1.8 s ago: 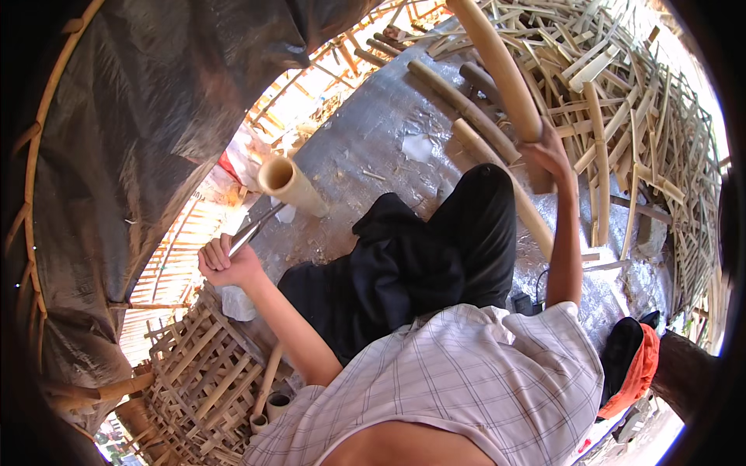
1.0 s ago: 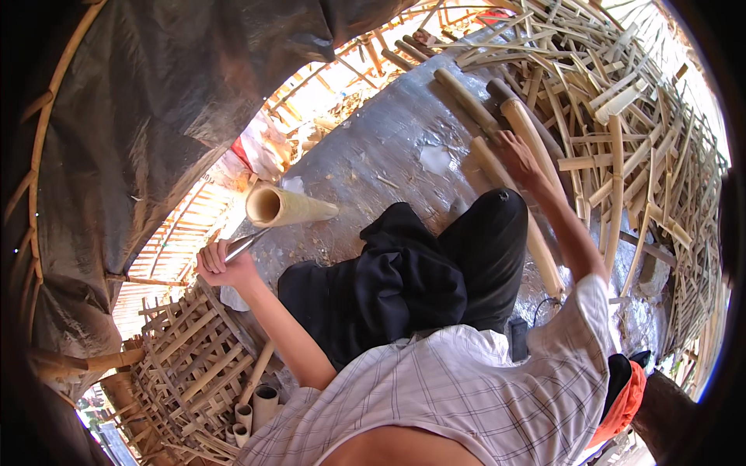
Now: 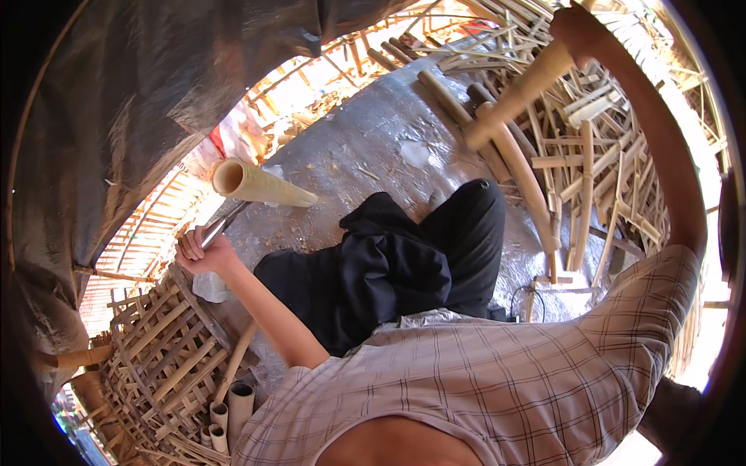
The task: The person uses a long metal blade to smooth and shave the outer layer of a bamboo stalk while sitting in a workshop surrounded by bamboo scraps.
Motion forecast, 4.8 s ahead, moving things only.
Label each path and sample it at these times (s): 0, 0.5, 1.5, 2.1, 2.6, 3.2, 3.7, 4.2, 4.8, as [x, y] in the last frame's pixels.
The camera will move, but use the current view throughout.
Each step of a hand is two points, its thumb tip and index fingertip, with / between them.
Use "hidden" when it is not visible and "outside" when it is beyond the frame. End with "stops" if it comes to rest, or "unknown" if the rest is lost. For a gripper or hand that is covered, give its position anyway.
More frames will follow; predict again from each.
long metal blade: [221, 224] [227, 232] [268, 162] [255, 169] [252, 174] [240, 195] [228, 193] [233, 192] [246, 184]
hollow bamboo tube: [266, 188] [271, 192] [309, 144] [300, 144] [297, 135] [276, 160] [263, 152] [263, 142] [285, 153]
pale bamboo stick: [522, 93] [476, 136] [488, 159] [635, 119] [296, 173] [154, 225] [253, 190] [257, 210] [238, 198]
left hand: [174, 246]/[191, 261] [180, 253]/[197, 267] [209, 184]/[230, 198] [203, 197]/[223, 210] [207, 197]/[226, 208] [198, 232]/[218, 240] [193, 231]/[212, 238] [199, 230]/[217, 238] [206, 215]/[225, 220]
right hand: [581, 62]/[579, 50] [557, 151]/[560, 133] [513, 202]/[514, 204] [502, 141]/[508, 124] [416, 251]/[412, 224] [347, 221]/[341, 166] [383, 233]/[383, 206] [372, 281]/[367, 259] [379, 204]/[381, 173]

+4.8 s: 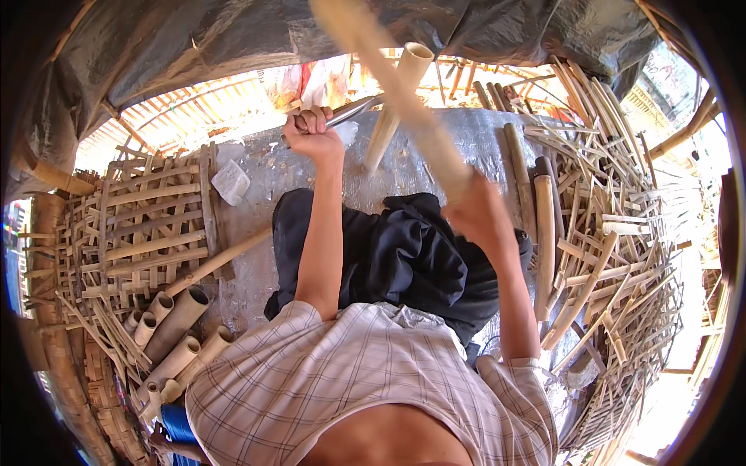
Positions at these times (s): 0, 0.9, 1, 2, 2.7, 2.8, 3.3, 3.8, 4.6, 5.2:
long metal blade: [345, 113] [317, 118] [314, 117] [335, 119] [302, 137] [300, 142] [291, 130] [296, 141] [311, 234] [321, 283]
hollow bamboo tube: [393, 111] [372, 75] [368, 68] [382, 102] [350, 80] [347, 82] [286, 77] [317, 117] [331, 241] [348, 240]
pale bamboo stick: [402, 103] [370, 114] [366, 116] [381, 90] [366, 134] [366, 138] [373, 161] [419, 184] [461, 205] [450, 196]
left hand: [292, 115]/[306, 130] [257, 125]/[270, 154] [252, 125]/[267, 154] [267, 129]/[279, 159] [245, 155]/[260, 182] [245, 159]/[259, 185] [302, 152]/[297, 160] [315, 158]/[305, 173] [320, 290]/[314, 282] [326, 289]/[322, 289]
right hand: [458, 188]/[471, 167] [389, 219]/[395, 201] [387, 222]/[393, 203] [447, 173]/[454, 152] [429, 235]/[432, 214] [431, 238]/[434, 216] [439, 248]/[442, 225] [473, 268]/[472, 250] [461, 279]/[465, 268] [457, 276]/[459, 260]

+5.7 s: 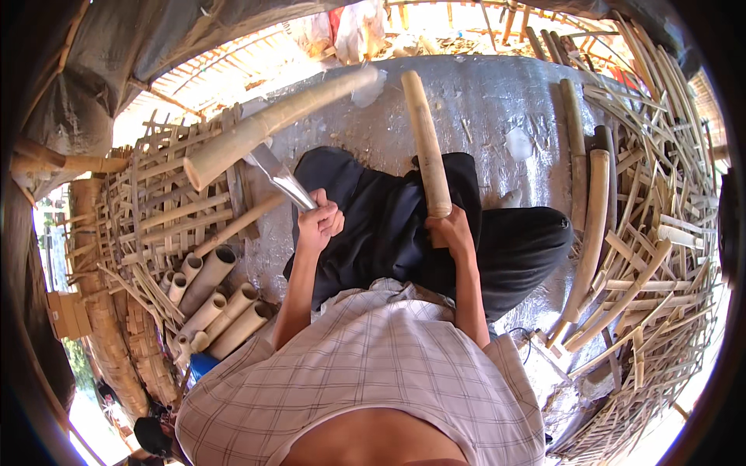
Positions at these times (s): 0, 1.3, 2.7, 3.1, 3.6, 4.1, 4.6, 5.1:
long metal blade: [283, 181] [360, 126] [412, 239] [415, 232] [416, 196] [375, 108] [425, 75] [405, 78]
hollow bamboo tube: [277, 116] [364, 73] [449, 193] [454, 187] [471, 151] [419, 66] [449, 57] [439, 64]
pale bamboo stick: [428, 154] [481, 154] [473, 135] [473, 133] [476, 134] [500, 159] hidden [494, 78]
left hand: [332, 205]/[318, 213] [387, 149]/[376, 154] [392, 243]/[391, 240] [391, 239]/[391, 233] [403, 218]/[393, 216] [390, 142]/[376, 143] [435, 111]/[419, 104] [417, 105]/[400, 102]
right hand: [429, 223]/[433, 213] [451, 197]/[450, 196] [449, 205]/[443, 202] [443, 202]/[442, 202] [458, 188]/[451, 186] [504, 196]/[490, 189] unknown

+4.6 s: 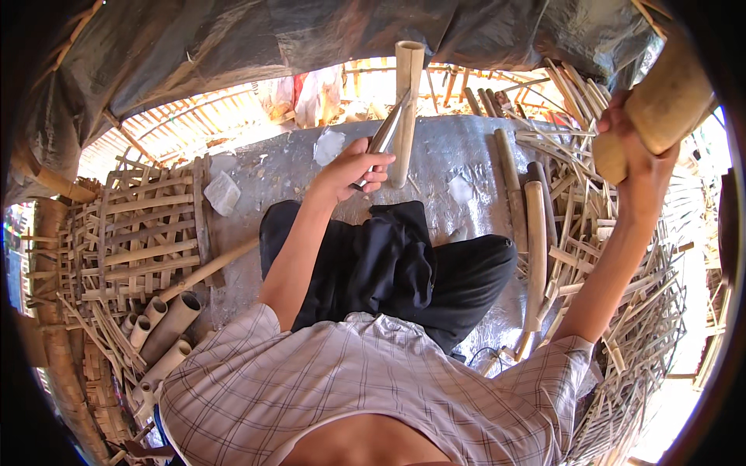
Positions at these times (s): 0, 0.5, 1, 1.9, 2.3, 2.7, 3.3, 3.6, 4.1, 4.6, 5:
long metal blade: [386, 130] [369, 134] [376, 145] [380, 153] [382, 153] [371, 148] [372, 160] [378, 160] [374, 146] [375, 149] [360, 143]
hollow bamboo tube: [404, 115] [396, 122] [405, 121] [407, 125] [414, 132] [400, 126] [406, 129] [403, 133] [394, 123] [401, 125] [391, 123]
pale bamboo stick: [667, 103] [438, 131] [532, 71] [710, 232] [448, 151] [458, 88] [426, 141] [430, 138] [643, 188] [411, 131] [673, 161]
left hand: [393, 159]/[380, 154] [378, 156]/[364, 153] [377, 174]/[370, 170] [383, 183]/[377, 179] [383, 177]/[368, 178] [373, 173]/[356, 176] [376, 184]/[357, 190] [378, 189]/[363, 196] [369, 177]/[355, 184] [377, 174]/[367, 179] [354, 177]/[344, 183]
right hand: [611, 122]/[617, 102] [498, 223]/[505, 189] [557, 179]/[557, 136] [697, 215]/[709, 188] [504, 259]/[515, 219] [539, 225]/[549, 182] [491, 238]/[501, 210] [494, 249]/[503, 216] [525, 211]/[543, 174] [504, 240]/[510, 200] [660, 145]/[659, 125]

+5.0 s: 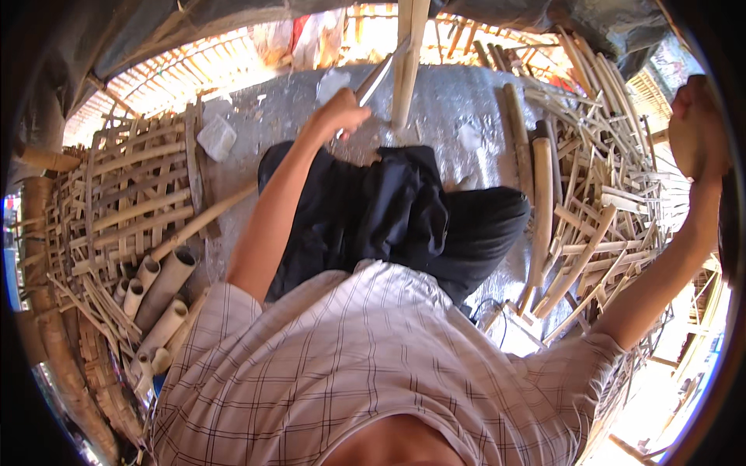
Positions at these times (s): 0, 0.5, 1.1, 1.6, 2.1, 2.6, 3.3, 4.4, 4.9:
long metal blade: [374, 79] [363, 64] [362, 57] [368, 54] [364, 61] [377, 89] [382, 112] [366, 140] [379, 127]
hollow bamboo tube: [408, 61] [399, 57] [397, 58] [398, 73] [395, 56] [414, 45] [420, 60] [399, 63] [405, 46]
pale bamboo stick: [694, 140] [434, 57] [496, 45] [533, 30] [578, 17] [420, 64] [422, 93] [380, 100] [391, 87]
left hand: [366, 113]/[355, 119] [356, 94]/[350, 96] [350, 94]/[346, 96] [359, 89]/[354, 96] [356, 90]/[352, 96] [373, 104]/[367, 104] [371, 137]/[361, 143] [374, 167]/[361, 159] [391, 155]/[379, 148]
right hand: [683, 123]/[683, 105] [504, 155]/[513, 141] [488, 104]/[515, 87] [601, 56]/[624, 15] [535, 94]/[536, 64] [500, 133]/[502, 107] [473, 177]/[477, 161] [415, 205]/[424, 186] [428, 186]/[433, 169]

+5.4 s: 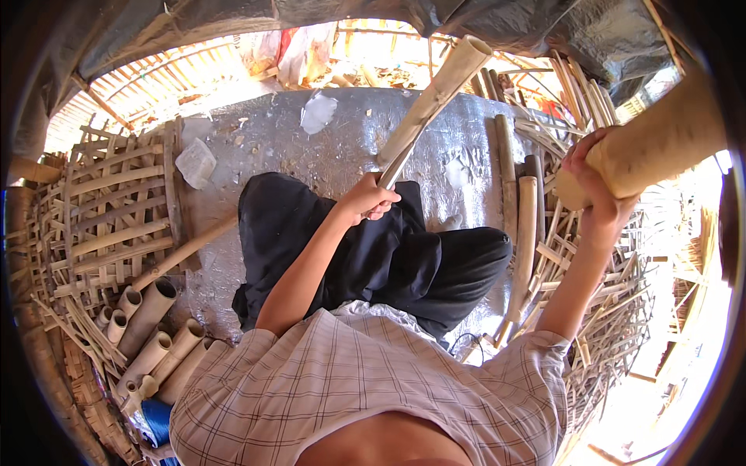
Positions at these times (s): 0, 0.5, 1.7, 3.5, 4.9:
long metal blade: [395, 167] [388, 148] [381, 166] [334, 178] [351, 199]
hollow bamboo tube: [431, 101] [421, 77] [402, 99] [312, 122] [377, 135]
pale bamboo stick: [653, 146] [423, 121] [430, 98] [356, 210] [389, 183]
left hand: [399, 199]/[386, 193] [388, 183]/[382, 173] [384, 205]/[374, 198] [338, 204]/[342, 202] [347, 224]/[347, 219]
right hand: [579, 166]/[596, 133] [474, 215]/[483, 199] [485, 207]/[494, 182] [432, 243]/[432, 229] [443, 246]/[447, 232]

